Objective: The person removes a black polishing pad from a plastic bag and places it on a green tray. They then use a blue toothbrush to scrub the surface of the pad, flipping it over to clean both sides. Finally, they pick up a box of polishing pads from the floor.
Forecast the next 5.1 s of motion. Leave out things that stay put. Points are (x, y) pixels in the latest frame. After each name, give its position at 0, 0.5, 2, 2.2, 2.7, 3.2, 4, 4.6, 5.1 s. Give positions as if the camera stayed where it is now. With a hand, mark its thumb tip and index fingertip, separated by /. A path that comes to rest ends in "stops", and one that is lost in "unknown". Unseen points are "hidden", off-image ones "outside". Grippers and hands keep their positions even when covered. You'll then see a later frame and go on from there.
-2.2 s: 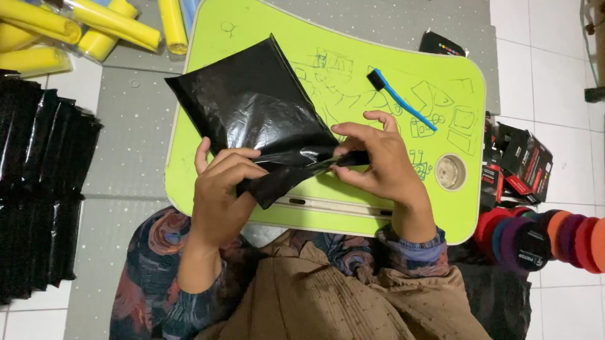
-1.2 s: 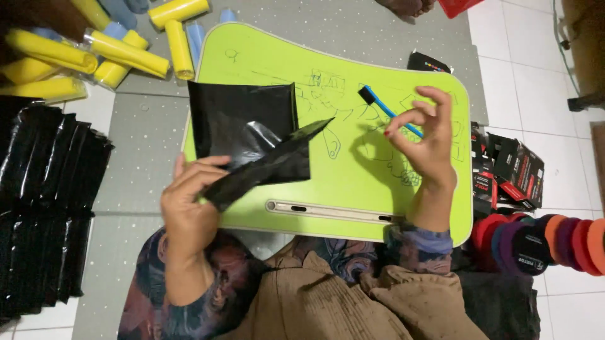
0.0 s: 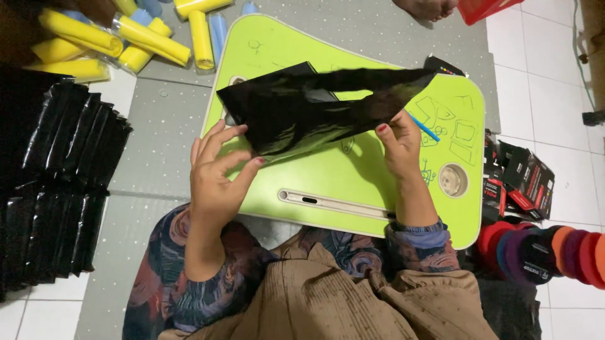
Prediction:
black plastic mailer bag: (307, 109) (351, 234) (333, 148) (330, 127) (90, 143) outside outside outside outside
left hand: (262, 159)/(254, 164) (258, 207)/(266, 204) (284, 176)/(278, 148) (284, 168)/(272, 140) (98, 209)/(63, 185) outside outside outside outside
right hand: (382, 124)/(380, 125) (460, 145)/(459, 141) (369, 182)/(375, 125) (357, 159)/(363, 120) (178, 113)/(167, 86) outside outside outside outside

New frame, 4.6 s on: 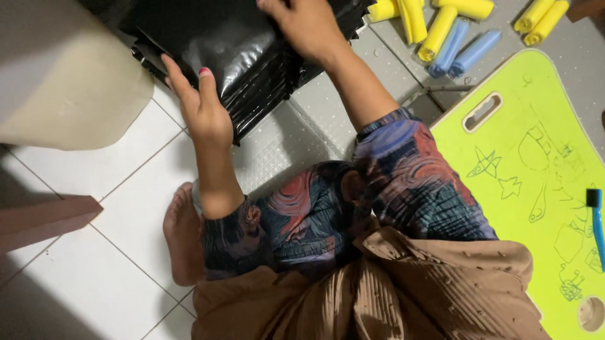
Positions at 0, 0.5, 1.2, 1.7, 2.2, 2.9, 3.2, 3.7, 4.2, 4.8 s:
black plastic mailer bag: (216, 42) (222, 18) hidden hidden hidden hidden hidden hidden hidden hidden
black round polishing pad: hidden hidden outside outside outside (580, 242) (574, 229) (578, 226) (585, 237) (588, 243)
blue toothbrush: (598, 229) (598, 229) (598, 229) (598, 229) (598, 229) (574, 225) (593, 239) (601, 247) (548, 250) (542, 246)
left hand: (200, 73)/(164, 60) (185, 84)/(153, 72) outside outside/(474, 330) outside (494, 254)/(512, 182) (496, 250)/(514, 183) (496, 248)/(520, 184) (500, 251)/(522, 189) (502, 257)/(529, 197)
right hand: (260, 1)/(268, 3) (287, 26)/outside outside/(514, 335) outside outside (574, 236)/(580, 234) (590, 253)/(593, 246) (591, 258)/(595, 251) (558, 254)/(560, 248) (558, 256)/(560, 251)

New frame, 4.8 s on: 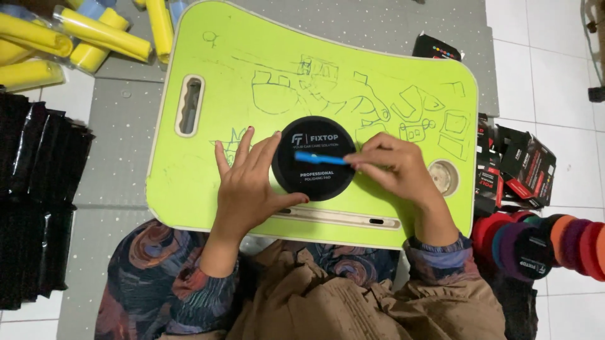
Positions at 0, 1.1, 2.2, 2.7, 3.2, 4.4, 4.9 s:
black round polishing pad: (314, 159) (317, 159) (305, 129) stops
blue toothbrush: (337, 161) (331, 131) (388, 111) (366, 152) (374, 133) (386, 116) (358, 161)
left hand: (312, 200)/(279, 136) (314, 200)/(280, 140) (293, 171)/(285, 148) (306, 174)/(287, 151) (320, 174)/(287, 149) (318, 176)/(286, 150) (311, 172)/(283, 142)
right hand: (358, 158)/(352, 154) (353, 135)/(346, 130) (392, 129)/(390, 123) (384, 152)/(380, 145) (388, 142)/(385, 135) (392, 133)/(391, 127) (362, 163)/(359, 156)

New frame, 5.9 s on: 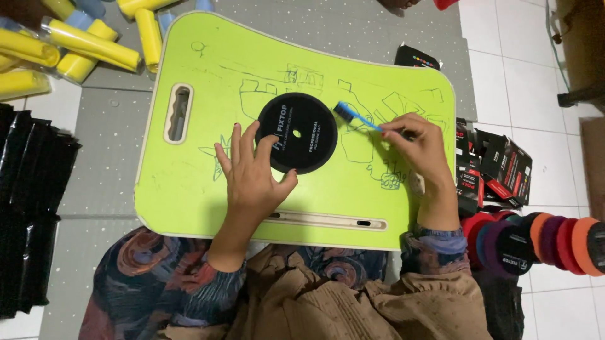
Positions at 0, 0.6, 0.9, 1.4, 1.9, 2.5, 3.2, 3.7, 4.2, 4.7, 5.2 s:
black round polishing pad: (296, 133) (296, 137) (296, 137) (300, 137) (301, 138) (305, 141) (313, 147) (315, 141) stops
blue toothbrush: (372, 126) (362, 140) (340, 161) (365, 128) (370, 127) (339, 148) (337, 157) (358, 120) (331, 131) (310, 130) (350, 107)
left hand: (290, 174)/(275, 140) (304, 179)/(276, 144) (303, 180)/(275, 144) (302, 179)/(268, 134) (301, 181)/(269, 133) (305, 182)/(269, 128) (307, 188)/(275, 128) (301, 180)/(300, 166) (302, 174)/(302, 167) stops
right hand: (376, 139)/(375, 132) (371, 149)/(369, 142) (353, 159)/(349, 154) (375, 139)/(372, 134) (373, 139)/(372, 131) (350, 154)/(347, 150) (353, 159)/(349, 154) (368, 133)/(366, 126) (351, 144)/(345, 136) (336, 136)/(330, 130) (362, 120)/(357, 115)

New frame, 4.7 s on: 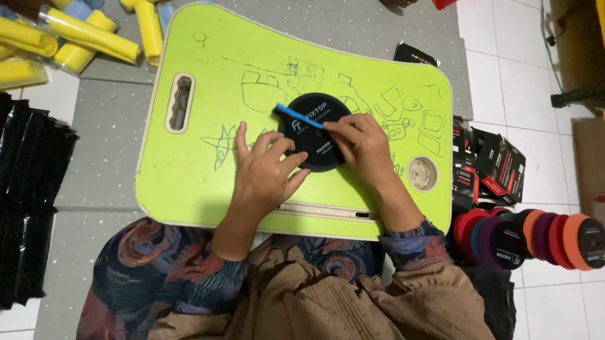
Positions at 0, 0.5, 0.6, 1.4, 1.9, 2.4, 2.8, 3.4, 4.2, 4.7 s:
black round polishing pad: (315, 132) (318, 133) (319, 133) (321, 141) (319, 139) (314, 134) (305, 127) stops
blue toothbrush: (313, 123) (352, 101) (367, 96) (364, 103) (348, 126) (350, 142) (350, 144) (381, 121) (387, 122) (373, 144)
left hand: (307, 167)/(303, 158) (306, 168)/(303, 158) (306, 169)/(302, 157) (316, 172)/(292, 151) (317, 170)/(293, 143) (318, 170)/(287, 140) (312, 164)/(278, 135) stops
right hand: (338, 129)/(333, 123) (364, 114)/(359, 109) (376, 112)/(372, 105) (371, 121)/(368, 112) (363, 134)/(358, 127) (366, 141)/(360, 135) (359, 147)/(353, 141) (392, 134)/(388, 125) (395, 135)/(391, 126) (382, 150)/(378, 142)

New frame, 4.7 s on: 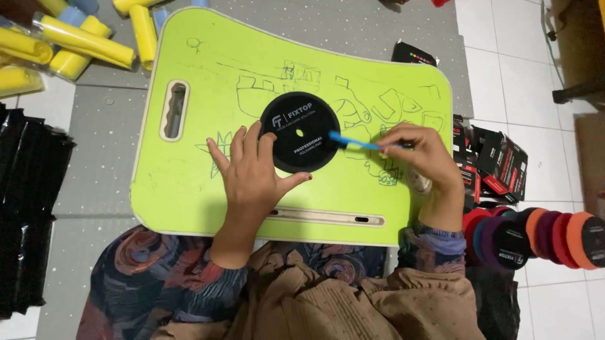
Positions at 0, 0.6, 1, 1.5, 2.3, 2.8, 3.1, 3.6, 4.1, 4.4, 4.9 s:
black round polishing pad: (300, 132) (299, 132) (300, 131) (300, 133) (300, 133) (300, 132) (301, 132) (299, 132) (299, 131) (303, 135) (314, 147)
blue toothbrush: (370, 145) (374, 124) (361, 134) (373, 109) (365, 109) (347, 124) (354, 111) (363, 102) (354, 98) (321, 116) (359, 103)
left hand: (309, 173)/(272, 138) (308, 169)/(272, 139) (310, 167)/(270, 133) (310, 168)/(267, 130) (308, 169)/(266, 129) (308, 169)/(265, 128) (307, 169)/(265, 128) (305, 172)/(284, 142) (306, 165)/(299, 160) (306, 170)/(298, 162) (308, 168)/(289, 160)
right hand: (379, 152)/(375, 144) (387, 134)/(384, 126) (374, 143)/(370, 134) (382, 129)/(380, 121) (372, 127)/(368, 122) (357, 138)/(353, 132) (363, 129)/(358, 121) (374, 118)/(372, 111) (361, 117)/(358, 108) (340, 129)/(334, 122) (362, 116)/(360, 109)

